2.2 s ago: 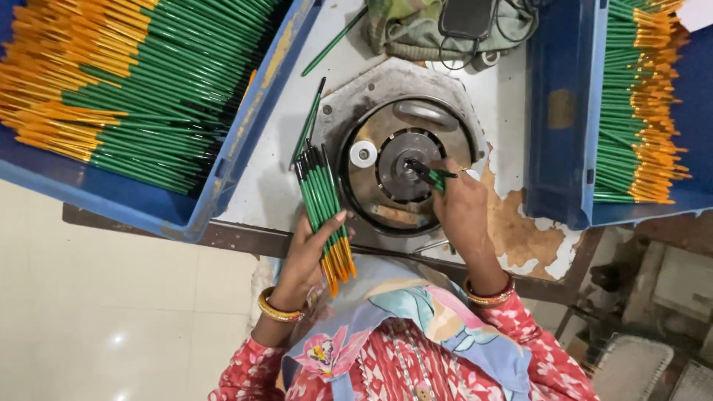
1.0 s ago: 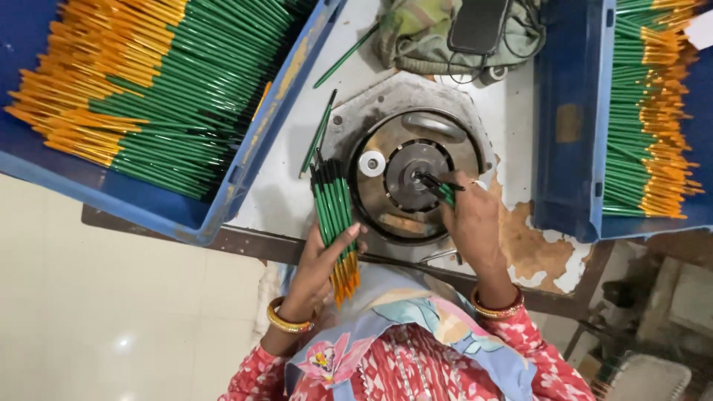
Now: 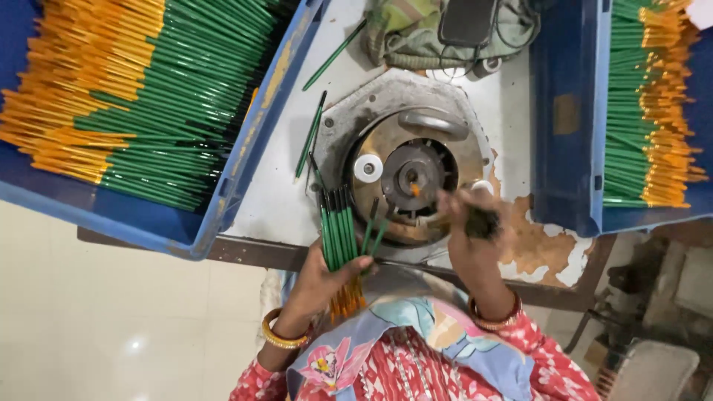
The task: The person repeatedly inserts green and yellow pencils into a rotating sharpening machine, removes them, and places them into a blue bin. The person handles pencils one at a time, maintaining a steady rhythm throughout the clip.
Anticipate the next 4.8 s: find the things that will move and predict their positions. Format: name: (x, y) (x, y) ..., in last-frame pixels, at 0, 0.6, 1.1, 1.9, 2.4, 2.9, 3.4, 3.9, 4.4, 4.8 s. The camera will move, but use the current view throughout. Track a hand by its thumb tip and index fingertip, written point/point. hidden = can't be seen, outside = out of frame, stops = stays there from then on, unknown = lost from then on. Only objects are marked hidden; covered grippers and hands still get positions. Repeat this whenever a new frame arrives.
bundle of green and yellow brushes: (341, 245) (331, 239) (321, 236) (358, 250) (331, 240) (328, 237) (329, 225) (324, 220) (340, 237) (360, 215)
small bunch of green and yellow brushes: (481, 222) (530, 211) (423, 192) (407, 249) (432, 190) (432, 177) (522, 194) (424, 187) (462, 219) (522, 228)
left hand: (367, 260)/(360, 243) (356, 239)/(352, 231) (344, 233)/(344, 226) (377, 270)/(372, 243) (345, 239)/(341, 225) (347, 234)/(347, 223) (349, 231)/(347, 214) (343, 226)/(339, 214) (366, 249)/(361, 238) (379, 230)/(377, 212)
right hand: (451, 201)/(460, 191) (489, 203)/(497, 199) (429, 208)/(425, 185) (399, 255)/(401, 237) (439, 200)/(437, 181) (434, 192)/(442, 171) (486, 192)/(500, 188) (430, 203)/(437, 175) (432, 204)/(442, 198) (475, 220)/(493, 218)

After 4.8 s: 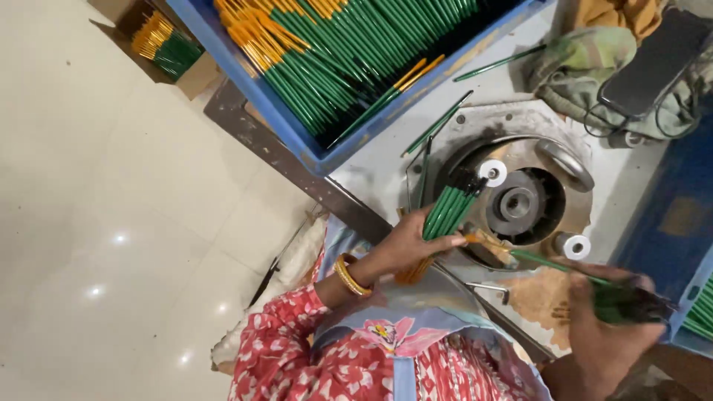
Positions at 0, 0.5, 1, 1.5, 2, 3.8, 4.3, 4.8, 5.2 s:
bundle of green and yellow brushes: (443, 221) (413, 217) (421, 231) (413, 219) (409, 215) hidden hidden hidden hidden
small bunch of green and yellow brushes: (624, 303) (521, 221) (543, 259) (600, 276) (515, 218) hidden hidden hidden hidden
thick bundle of green and yellow brushes: hidden hidden hidden hidden hidden hidden hidden (300, 47) (339, 12)
left hand: (458, 242)/(459, 226) (429, 226)/(428, 207) (436, 253)/(437, 236) (430, 231)/(432, 208) (426, 226)/(425, 210) (350, 23)/outside (388, 47)/(416, 13) (346, 75)/(348, 69) (388, 21)/outside
right hand: (579, 275)/(591, 281) (513, 233)/(532, 219) (523, 245)/(536, 229) (574, 250)/(595, 244) (514, 235)/(534, 215) unknown

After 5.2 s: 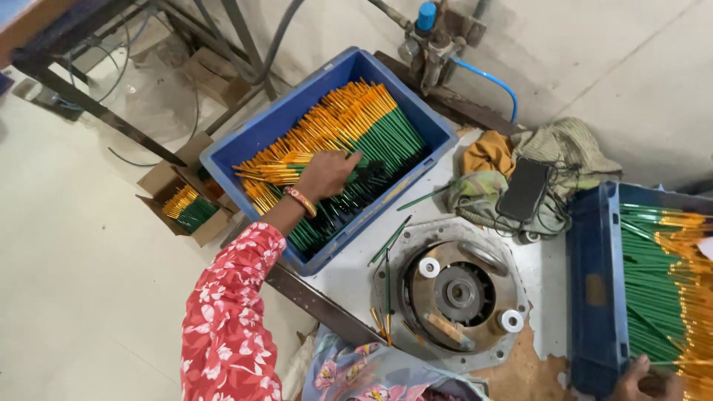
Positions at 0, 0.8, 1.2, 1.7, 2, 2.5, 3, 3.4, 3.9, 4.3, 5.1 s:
thick bundle of green and yellow brushes: (312, 174) (289, 155) (274, 152) (354, 292) (395, 343) (391, 344) (364, 330) (366, 329) (368, 332) (389, 329) (360, 329)
small bunch of green and yellow brushes: hidden hidden hidden hidden hidden hidden (493, 311) (457, 302) (454, 299) (455, 331) (454, 303)
left hand: (341, 177)/(356, 157) (312, 145)/(288, 135) (245, 123)/(241, 125) (353, 248)/(349, 229) (394, 333)/(402, 322) (412, 340)/(412, 302) (373, 296)/(376, 289) (378, 313)/(379, 294) (385, 317)/(382, 297) (413, 335)/(412, 301) (375, 312)/(373, 298)
right hand: (642, 363)/(643, 371) (632, 386)/(627, 393) (623, 380)/(619, 387) (491, 328)/(504, 315) (390, 286)/(392, 271) (420, 329)/(431, 310) (517, 313)/(515, 313) (456, 308)/(460, 303) (448, 300)/(449, 295) (454, 325)/(463, 322) (453, 310)/(458, 303)

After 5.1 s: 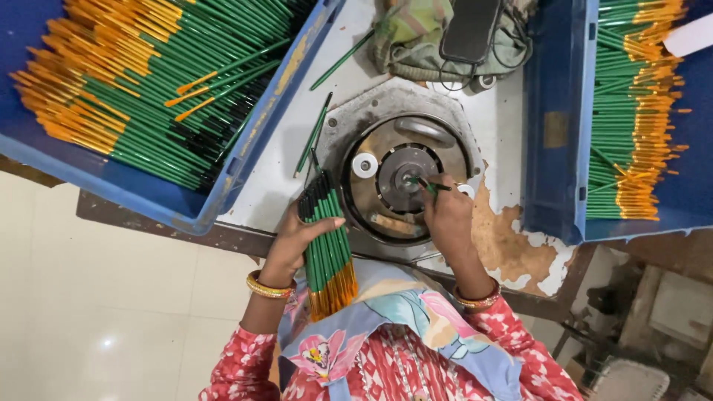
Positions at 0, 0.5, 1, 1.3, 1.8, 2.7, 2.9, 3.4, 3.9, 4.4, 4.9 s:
thick bundle of green and yellow brushes: (326, 245) (359, 247) (327, 251) (326, 255) (341, 251) (326, 252) (331, 252) (336, 251) (319, 248) (336, 249) (327, 250)
small bunch of green and yellow brushes: (427, 184) (406, 233) (433, 191) (430, 194) (467, 217) (432, 193) (428, 189) (458, 221) (426, 190) (459, 218) (480, 219)
left hand: (338, 223)/(332, 204) (384, 252)/(375, 209) (335, 224)/(334, 209) (336, 234)/(335, 207) (366, 248)/(348, 198) (337, 231)/(335, 215) (343, 234)/(338, 213) (362, 242)/(350, 198) (329, 225)/(325, 211) (356, 233)/(334, 195) (329, 216)/(328, 207)
right hand: (426, 191)/(431, 183) (415, 232)/(418, 214) (443, 204)/(440, 187) (430, 199)/(434, 184) (439, 206)/(436, 198) (434, 204)/(435, 186) (427, 200)/(430, 183) (433, 227)/(440, 212) (428, 203)/(432, 184) (435, 211)/(437, 200) (462, 212)/(466, 198)

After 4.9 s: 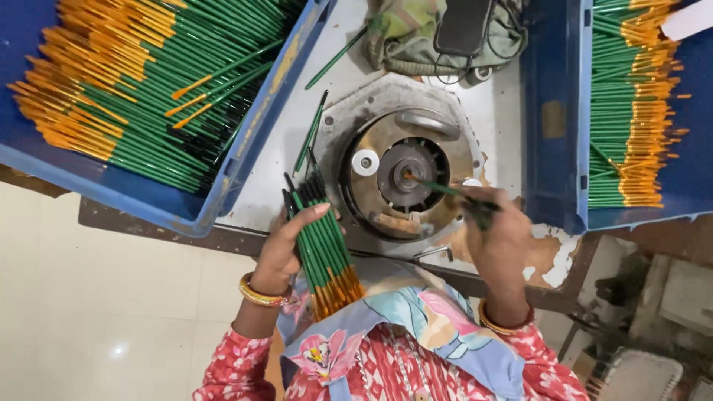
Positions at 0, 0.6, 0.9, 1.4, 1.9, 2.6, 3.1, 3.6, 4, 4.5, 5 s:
thick bundle of green and yellow brushes: (323, 245) (327, 247) (336, 245) (333, 244) (329, 243) (322, 238) (326, 243) (353, 234) (333, 249) (331, 245) (334, 239)
small bunch of green and yellow brushes: (477, 207) (421, 183) (439, 223) (434, 194) (424, 187) (490, 212) (422, 188) (390, 239) (423, 188) (419, 183) (424, 224)
left hand: (323, 210)/(323, 201) (334, 224)/(330, 211) (358, 237)/(343, 202) (337, 217)/(337, 204) (340, 220)/(337, 206) (338, 217)/(333, 200) (335, 216)/(330, 207) (368, 247)/(357, 207) (343, 217)/(340, 204) (344, 232)/(337, 211) (359, 245)/(353, 210)
right hand: (459, 201)/(461, 186) (422, 191)/(424, 170) (415, 221)/(413, 201) (444, 204)/(447, 184) (425, 199)/(434, 179) (460, 209)/(465, 194) (423, 200)/(431, 179) (399, 240)/(401, 215) (430, 202)/(433, 179) (422, 193)/(428, 174) (415, 226)/(416, 215)

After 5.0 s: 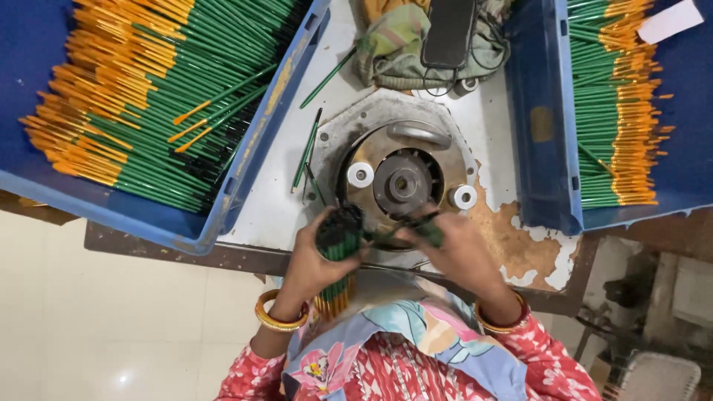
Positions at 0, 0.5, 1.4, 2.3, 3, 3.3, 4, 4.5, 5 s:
thick bundle of green and yellow brushes: (338, 247) (324, 250) (326, 253) (331, 260) (331, 255) (318, 256) (340, 250) (323, 249) (328, 252)
small bunch of green and yellow brushes: (426, 231) (425, 188) (498, 209) (424, 192) (427, 196) (424, 197) (417, 242) (429, 195) (422, 187)
left hand: (363, 253)/(356, 219) (336, 230)/(331, 220) (350, 242)/(338, 218) (347, 240)/(339, 222) (345, 233)/(340, 222) (329, 229)/(321, 218) (362, 259)/(353, 223) (330, 225)/(328, 217) (341, 237)/(336, 224)
right hand: (417, 233)/(418, 222) (432, 204)/(432, 182) (451, 221)/(456, 210) (423, 204)/(430, 182) (433, 213)/(434, 191) (429, 206)/(433, 186) (413, 245)/(415, 226) (430, 208)/(431, 184) (427, 203)/(434, 176)

